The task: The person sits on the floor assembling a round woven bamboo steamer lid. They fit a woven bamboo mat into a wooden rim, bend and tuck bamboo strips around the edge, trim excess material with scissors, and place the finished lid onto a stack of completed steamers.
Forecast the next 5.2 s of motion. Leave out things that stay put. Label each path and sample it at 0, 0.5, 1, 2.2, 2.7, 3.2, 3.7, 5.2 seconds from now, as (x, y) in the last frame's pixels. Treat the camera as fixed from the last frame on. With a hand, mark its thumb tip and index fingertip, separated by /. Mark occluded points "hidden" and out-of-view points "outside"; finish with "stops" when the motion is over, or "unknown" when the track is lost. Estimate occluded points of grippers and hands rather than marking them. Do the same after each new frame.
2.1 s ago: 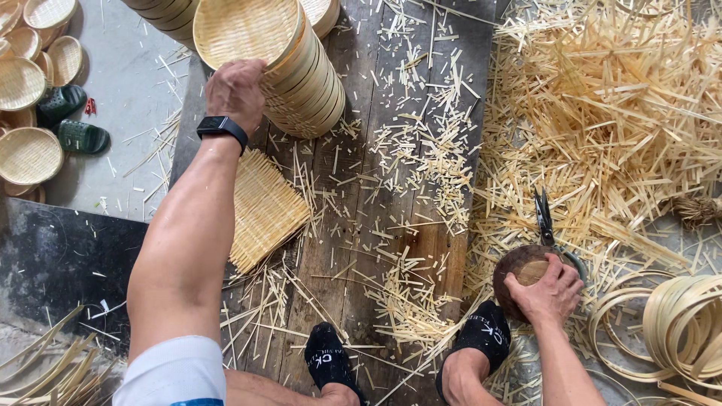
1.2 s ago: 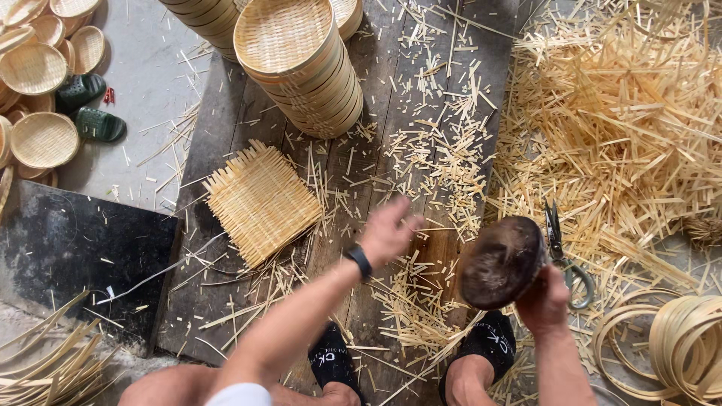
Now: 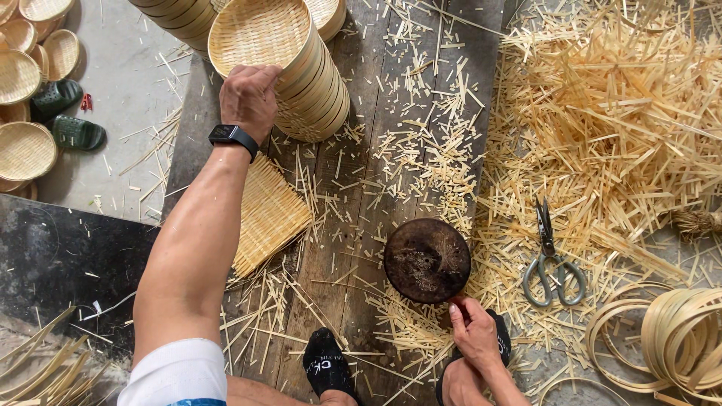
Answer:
round woven bamboo tray: (259, 36) (254, 52) stops
woven bamboo mat: (269, 214) (269, 214) (250, 203) (428, 258) (419, 258) (423, 268) (436, 263) (410, 322)
woven bamboo mat: hidden hidden hidden hidden hidden hidden (261, 226) (254, 242)
left hand: (272, 75)/(278, 68) (285, 98)/(284, 79) (270, 257)/(257, 245) (374, 246)/(352, 233) (352, 250)/(351, 246) (359, 257)/(353, 254) (293, 241)/(248, 222) (462, 384)/(484, 373)
right hand: (451, 306)/(455, 307) (451, 305)/(454, 302) (450, 303)/(454, 304) (463, 267)/(462, 261) (463, 264)/(464, 265) (467, 268)/(474, 273) (460, 267)/(465, 255) (609, 381)/(625, 381)

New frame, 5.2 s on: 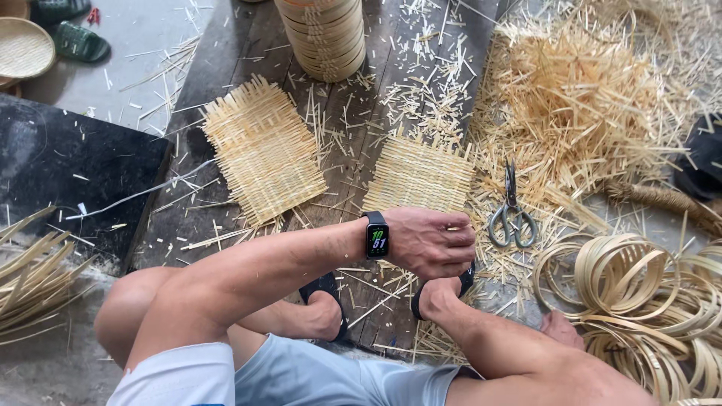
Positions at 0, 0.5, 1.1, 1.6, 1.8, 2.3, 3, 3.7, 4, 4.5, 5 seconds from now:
thin bamboo hoop: hidden (516, 230) (453, 244) (433, 229) (433, 213) (440, 184) (416, 219) (414, 222) (416, 188) (411, 198) (409, 194)
left hand: (444, 266)/(463, 254) (449, 165)/(471, 178) (417, 186)/(404, 209) (377, 162)/(374, 189) (376, 163)/(367, 190) (432, 222)/(424, 217) (379, 166)/(369, 190) (376, 163)/(373, 185) (377, 154)/(375, 157) (375, 181)/(375, 174) (375, 179)/(372, 169)
right hand: (546, 326)/(558, 327) (607, 196)/(613, 205) (503, 187)/(519, 219) (506, 175)/(500, 202) (503, 172)/(501, 204) (486, 177)/(455, 182) (480, 193)/(467, 217) (455, 199)/(448, 181) (457, 201)/(460, 191) (450, 205)/(453, 199) (446, 199)/(451, 194)

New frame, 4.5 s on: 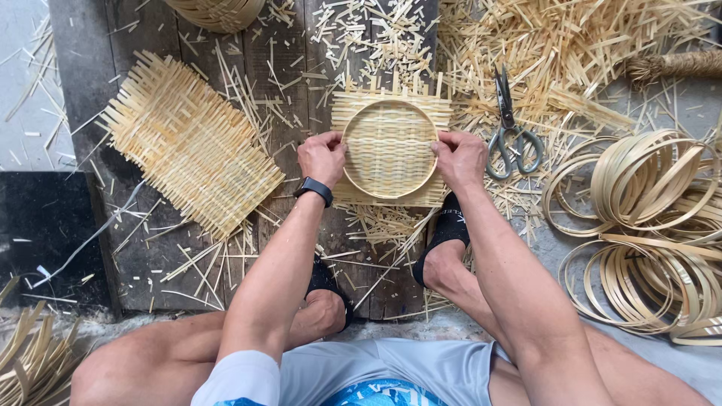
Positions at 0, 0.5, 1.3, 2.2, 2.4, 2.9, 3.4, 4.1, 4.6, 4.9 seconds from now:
woven bamboo mat: (390, 148) (390, 148) (390, 148) (388, 147) (390, 150) (410, 113) (395, 158) (391, 160) (390, 157) (396, 160)
thin bamboo hoop: (389, 149) (386, 145) (389, 150) (390, 155) (391, 157) (407, 112) (389, 157) (386, 163) (387, 160) (393, 163)
large metal scissors: (509, 126) (509, 126) (509, 126) (509, 126) (509, 126) (509, 126) (501, 127) (493, 170) (464, 171) (458, 165)
left hand: (343, 143)/(341, 133) (343, 139)/(336, 128) (346, 143)/(340, 133) (392, 100)/(395, 98) (394, 97)/(393, 103) (399, 127)/(380, 116) (405, 168)/(371, 130) (407, 193)/(394, 139) (410, 191)/(393, 139) (411, 194)/(406, 145)
right hand: (436, 145)/(438, 136) (430, 139)/(435, 130) (434, 142)/(438, 135) (394, 107)/(405, 99) (402, 98)/(403, 118) (574, 128)/(588, 148) (489, 166)/(516, 145) (461, 189)/(457, 194) (455, 189)/(486, 176) (472, 175)/(486, 173)

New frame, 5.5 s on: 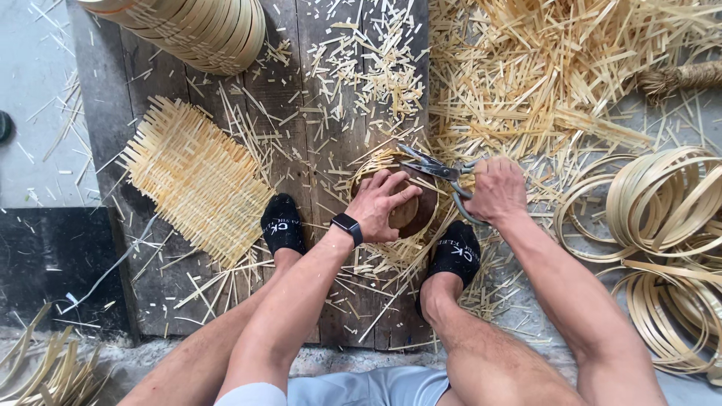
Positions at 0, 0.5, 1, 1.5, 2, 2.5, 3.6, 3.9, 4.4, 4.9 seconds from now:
large metal scissors: (449, 175) (449, 173) (450, 174) (452, 175) (456, 177) (451, 173) (453, 177) (448, 177) (507, 158) (507, 158)
left hand: (395, 234)/(419, 189) (405, 223)/(398, 168) (391, 226)/(402, 175) (406, 220)/(371, 162) (405, 218)/(378, 163) (404, 222)/(394, 160) (399, 229)/(400, 172) (385, 234)/(410, 185) (371, 153)/(367, 153) (390, 156)/(383, 158)
right hand: (472, 191)/(489, 177) (472, 195)/(486, 175) (482, 176)/(487, 175) (478, 178)/(488, 173) (471, 186)/(488, 176) (463, 191)/(489, 172) (472, 182)/(485, 177) (462, 184)/(478, 182) (453, 188)/(464, 172) (434, 183)/(438, 183)

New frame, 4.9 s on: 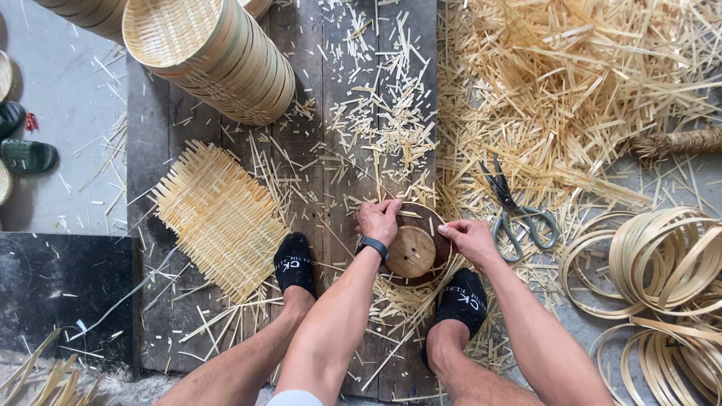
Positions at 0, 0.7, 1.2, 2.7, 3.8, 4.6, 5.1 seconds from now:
dark round wooden mold: (411, 244) (409, 242) (405, 234) (423, 231) (417, 231) stops
woven bamboo mat: (408, 241) (408, 243) (406, 235) (364, 223) (154, 24) (153, 19) (158, 33)
thin bamboo hoop: (408, 241) (409, 242) (405, 234) (365, 221) (175, 19) (173, 17) (169, 17)
left hand: (400, 201)/(392, 203) (374, 237)/(371, 236) (392, 258)/(389, 257) (314, 197)/(325, 199) (191, 51)/(209, 36) (205, 58)/(193, 30) (278, 268)/(247, 214)
right hand: (441, 229)/(446, 230) (446, 247)/(444, 249) (431, 257)/(428, 256) (455, 239)/(439, 247) (458, 268)/(460, 269) (461, 270)/(464, 275) (457, 267)/(460, 269)

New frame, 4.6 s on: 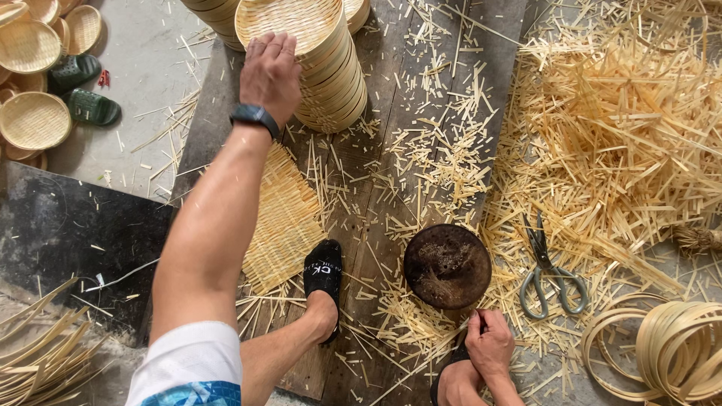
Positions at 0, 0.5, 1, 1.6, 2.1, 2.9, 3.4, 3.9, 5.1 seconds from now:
woven bamboo mat: (282, 223) (265, 207) (264, 198) (444, 261) (447, 265) (421, 252) stops
thin bamboo hoop: hidden hidden hidden hidden hidden (687, 343) (695, 350) (689, 320) (479, 377)
left hand: (294, 59)/(292, 33) (296, 268)/(280, 208) (283, 260)/(285, 219) (417, 314)/(445, 304) (397, 250)/(389, 245) (340, 216)/(322, 198) (327, 216)/(312, 200) (576, 350)/(592, 314) (445, 252)/(437, 298)
right hand: (475, 314)/(477, 320) (473, 310)/(475, 313) (471, 307)/(474, 310) (492, 277)/(485, 272) (478, 282)/(484, 274) (661, 349)/(713, 369) (717, 348)/outside (696, 351)/(693, 347) (449, 299)/(451, 293)

